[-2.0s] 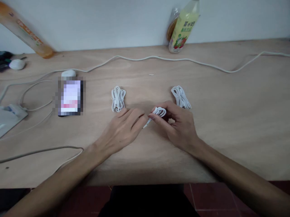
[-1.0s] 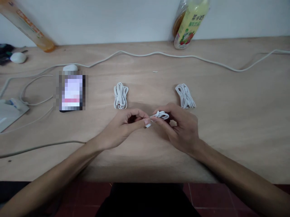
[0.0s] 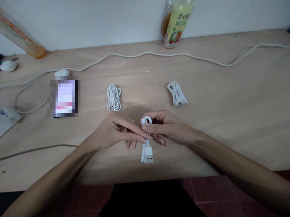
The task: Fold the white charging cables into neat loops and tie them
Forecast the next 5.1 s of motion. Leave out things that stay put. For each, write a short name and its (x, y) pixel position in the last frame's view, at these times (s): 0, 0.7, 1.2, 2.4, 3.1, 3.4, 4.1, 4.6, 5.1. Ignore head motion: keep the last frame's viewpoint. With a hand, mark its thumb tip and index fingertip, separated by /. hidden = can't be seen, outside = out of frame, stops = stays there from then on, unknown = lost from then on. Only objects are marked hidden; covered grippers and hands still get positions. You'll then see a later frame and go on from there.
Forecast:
white coiled USB cable: (147, 139) (147, 128) (149, 126) (148, 112) (142, 110) (142, 111) (139, 110) (137, 111) (138, 116)
left hand: (151, 142)/(152, 140) (150, 131)/(152, 131) (150, 129)/(149, 131) (144, 118)/(148, 109) (135, 108)/(139, 107) (136, 108)/(138, 108) (131, 105)/(131, 100) (137, 107)/(140, 99) (138, 109)/(138, 106)
right hand: (138, 127)/(149, 134) (140, 117)/(149, 126) (140, 117)/(149, 124) (142, 112)/(146, 109) (147, 104)/(144, 111) (145, 106)/(148, 123) (145, 106)/(143, 124) (139, 118)/(138, 130) (137, 119)/(139, 134)

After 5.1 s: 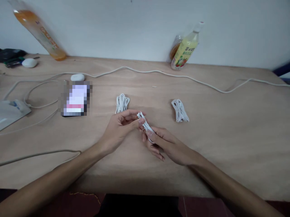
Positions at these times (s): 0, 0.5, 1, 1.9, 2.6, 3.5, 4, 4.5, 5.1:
white coiled USB cable: (146, 126) (146, 126) (147, 127) (146, 129) (146, 126) (148, 129) (147, 134) (149, 131) (150, 129)
left hand: (147, 120)/(147, 117) (146, 117)/(145, 115) (146, 120)/(148, 114) (151, 125)/(147, 119) (150, 125)/(149, 115) (149, 125)/(151, 113) (150, 124)/(149, 114) (146, 120)/(152, 120) (148, 122)/(151, 121)
right hand: (146, 129)/(144, 143) (147, 128)/(144, 143) (147, 130)/(146, 143) (144, 134)/(141, 142) (146, 129)/(146, 141) (148, 127)/(146, 141) (147, 127)/(149, 125) (152, 123)/(148, 121) (152, 125)/(148, 126)

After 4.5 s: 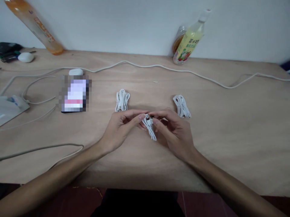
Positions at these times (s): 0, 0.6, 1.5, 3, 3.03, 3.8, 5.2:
white coiled USB cable: (150, 127) (151, 125) (150, 121) (148, 131) (148, 130) (148, 130) (150, 127)
left hand: (147, 116)/(153, 116) (148, 118)/(152, 117) (148, 117)/(155, 113) (159, 137)/(160, 142) (159, 137)/(160, 141) (155, 131)/(151, 131) (150, 130)/(155, 124)
right hand: (152, 119)/(148, 117) (153, 121)/(149, 121) (155, 119)/(152, 120) (151, 121)/(153, 126) (151, 121)/(154, 126) (155, 121)/(163, 134) (155, 114)/(154, 129)

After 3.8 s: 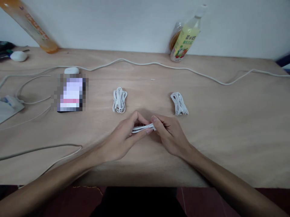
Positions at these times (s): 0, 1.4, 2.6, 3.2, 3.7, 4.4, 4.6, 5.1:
white coiled USB cable: (145, 128) (147, 125) (150, 114) stops
left hand: (153, 129)/(148, 129) (148, 128)/(152, 121) (152, 128)/(157, 124) (152, 123)/(159, 123) (150, 121)/(157, 122) (150, 123)/(156, 122) (149, 122)/(156, 125) (148, 116)/(157, 124)
right hand: (152, 119)/(160, 132) (152, 111)/(151, 127) (159, 101)/(156, 112) (151, 111)/(149, 115) (150, 111)/(152, 116) (150, 111)/(151, 117) stops

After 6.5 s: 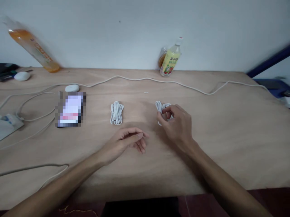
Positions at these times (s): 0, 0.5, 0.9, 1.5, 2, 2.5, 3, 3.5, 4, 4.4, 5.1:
white coiled USB cable: (159, 112) (161, 111) (161, 110) (162, 111) (153, 114) (154, 113) (154, 112) (157, 113) (162, 112) (163, 112) (164, 111)
right hand: (159, 113)/(162, 116) (162, 111)/(163, 113) (163, 111)/(164, 115) (162, 112)/(164, 114) (155, 112)/(156, 116) (147, 117)/(150, 116) (157, 118)/(151, 115) (159, 114)/(158, 112) (162, 112)/(163, 110) (164, 111)/(164, 111) (162, 112)/(171, 103)

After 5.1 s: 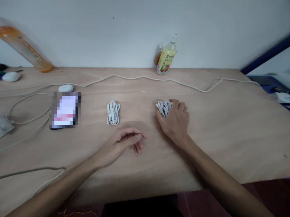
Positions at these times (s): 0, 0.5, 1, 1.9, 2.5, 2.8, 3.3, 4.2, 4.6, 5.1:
white coiled USB cable: (113, 113) (112, 112) (112, 112) (139, 123) (145, 117) (144, 120) (145, 119) (136, 125) (139, 129) (137, 128)
white coiled USB cable: hidden hidden (116, 115) (122, 110) (121, 112) (118, 112) (115, 113) stops
left hand: (144, 136)/(146, 140) (117, 115)/(106, 109) (116, 114)/(106, 110) (132, 126)/(130, 122) (126, 121)/(130, 116) (125, 121)/(128, 113) (125, 123)/(129, 118) (138, 125)/(141, 131) (141, 127)/(143, 134) (140, 127)/(143, 129)
right hand: (159, 111)/(168, 101) (159, 108)/(167, 100) (156, 113)/(161, 101) (140, 123)/(136, 119) (148, 118)/(147, 118) (146, 121)/(145, 120) (146, 119)/(146, 119) (137, 129)/(142, 128) (141, 127)/(142, 125) (141, 127)/(142, 132)

